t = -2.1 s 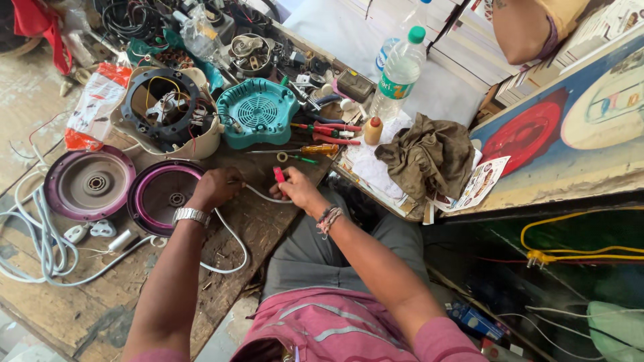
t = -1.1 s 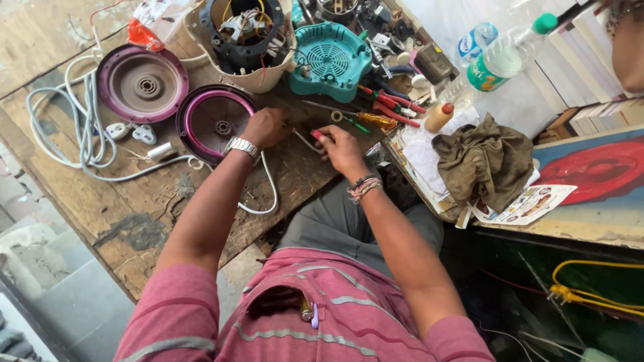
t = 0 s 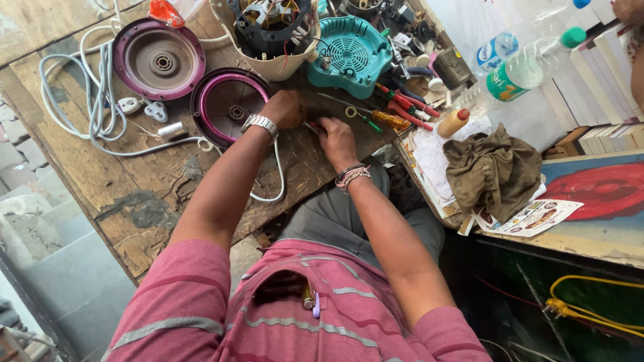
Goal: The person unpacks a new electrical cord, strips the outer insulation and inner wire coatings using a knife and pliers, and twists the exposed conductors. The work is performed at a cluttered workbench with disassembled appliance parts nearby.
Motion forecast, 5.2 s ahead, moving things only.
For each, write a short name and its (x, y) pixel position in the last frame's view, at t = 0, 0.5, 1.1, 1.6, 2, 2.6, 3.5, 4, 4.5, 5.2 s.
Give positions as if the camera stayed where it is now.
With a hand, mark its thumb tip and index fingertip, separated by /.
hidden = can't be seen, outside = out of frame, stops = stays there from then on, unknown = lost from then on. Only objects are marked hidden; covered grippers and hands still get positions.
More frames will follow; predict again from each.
right hand: (317, 125)/(315, 118) (315, 126)/(312, 119) (310, 122)/(309, 115) (312, 122)/(306, 117) (312, 123)/(307, 118) (315, 124)/(309, 119) (317, 128)/(316, 126) (317, 126)/(311, 122) (323, 137)/(319, 130) (324, 134)/(323, 128)

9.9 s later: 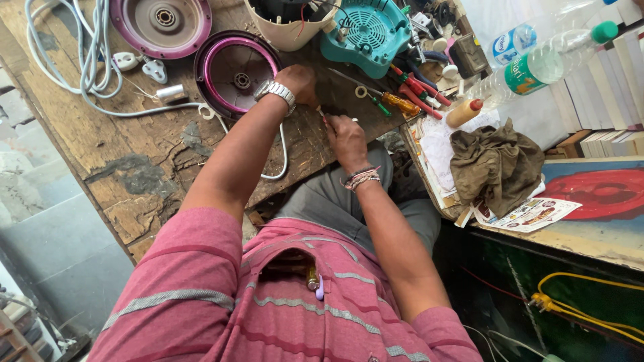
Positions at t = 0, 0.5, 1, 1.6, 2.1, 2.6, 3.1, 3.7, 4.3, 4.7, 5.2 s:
white electrical cord: (323, 117) (324, 117) (325, 119) (326, 119) (326, 120) (327, 120) (328, 122) (333, 126) stops
right hand: (327, 123)/(327, 116) (329, 120)/(328, 112) (329, 122)/(328, 115) (331, 125)/(329, 118) (334, 125)/(330, 117) (336, 128)/(332, 119) (338, 131)/(334, 122) (340, 134)/(336, 124) (340, 135)/(335, 125) (342, 137)/(337, 126) (344, 138)/(341, 128)

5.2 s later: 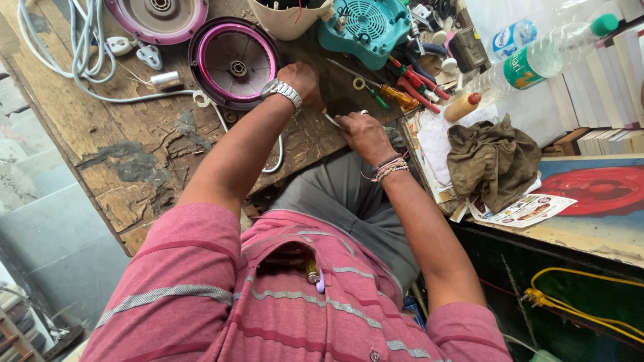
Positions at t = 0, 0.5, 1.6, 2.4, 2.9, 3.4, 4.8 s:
white electrical cord: (331, 120) (332, 121) (329, 119) (332, 120) (332, 120) (333, 122) (313, 121)
left hand: (321, 111)/(308, 90) (320, 112)/(308, 92) (322, 113)/(311, 91) (322, 113)/(309, 94) (322, 112)/(308, 91) (323, 112)/(307, 91) (305, 123)/(298, 117)

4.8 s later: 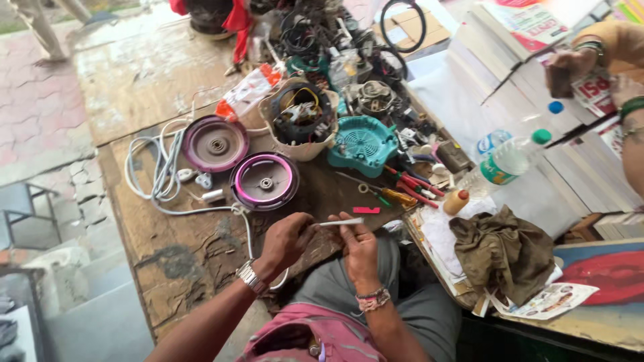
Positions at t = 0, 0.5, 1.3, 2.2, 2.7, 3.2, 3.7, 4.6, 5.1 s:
white electrical cord: (324, 224) (327, 235) (336, 236) (331, 232) (337, 234) (347, 229) (342, 230) stops
left hand: (315, 227)/(310, 222) (320, 241)/(320, 236) (335, 244)/(330, 245) (329, 236)/(330, 241) (337, 239)/(335, 237) (342, 233)/(342, 242) (341, 233)/(342, 234) (338, 232)/(339, 231) (338, 230)/(341, 229)
right hand: (342, 228)/(340, 215) (335, 229)/(337, 219) (337, 232)/(341, 225) (333, 232)/(333, 225) (342, 231)/(342, 227) (352, 229)/(347, 227) (349, 230)/(347, 225) (346, 226)/(344, 223) (344, 226)/(345, 218)

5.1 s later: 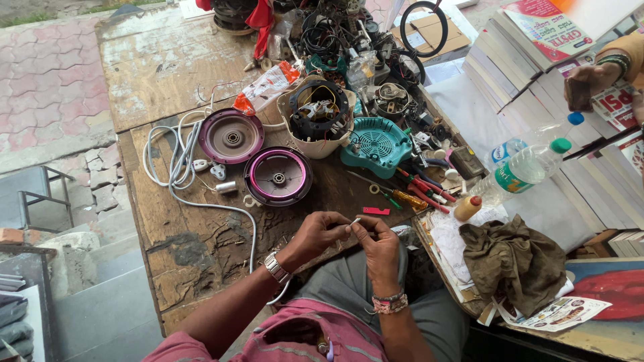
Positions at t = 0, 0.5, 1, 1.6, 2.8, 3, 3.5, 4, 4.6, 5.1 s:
white electrical cord: (351, 225) (350, 225) (351, 222) (353, 227) (332, 209) (336, 207) (333, 208) (323, 209) (325, 218) (337, 205)
left hand: (349, 229)/(352, 228) (349, 228)/(350, 230) (347, 221)/(349, 230) (346, 232)/(345, 226) (334, 221)/(337, 226) (339, 219)/(339, 224) (337, 218)/(345, 224) (327, 218)/(334, 227) (338, 236)/(333, 243) (335, 238)/(326, 249)
right hand: (355, 226)/(357, 218) (355, 226)/(357, 222) (356, 225)/(351, 221) (368, 224)/(362, 222) (379, 209)/(370, 207) (355, 216)/(351, 206) (346, 214)/(342, 205) (335, 225)/(331, 206) (355, 200)/(348, 201) (364, 197)/(358, 184)

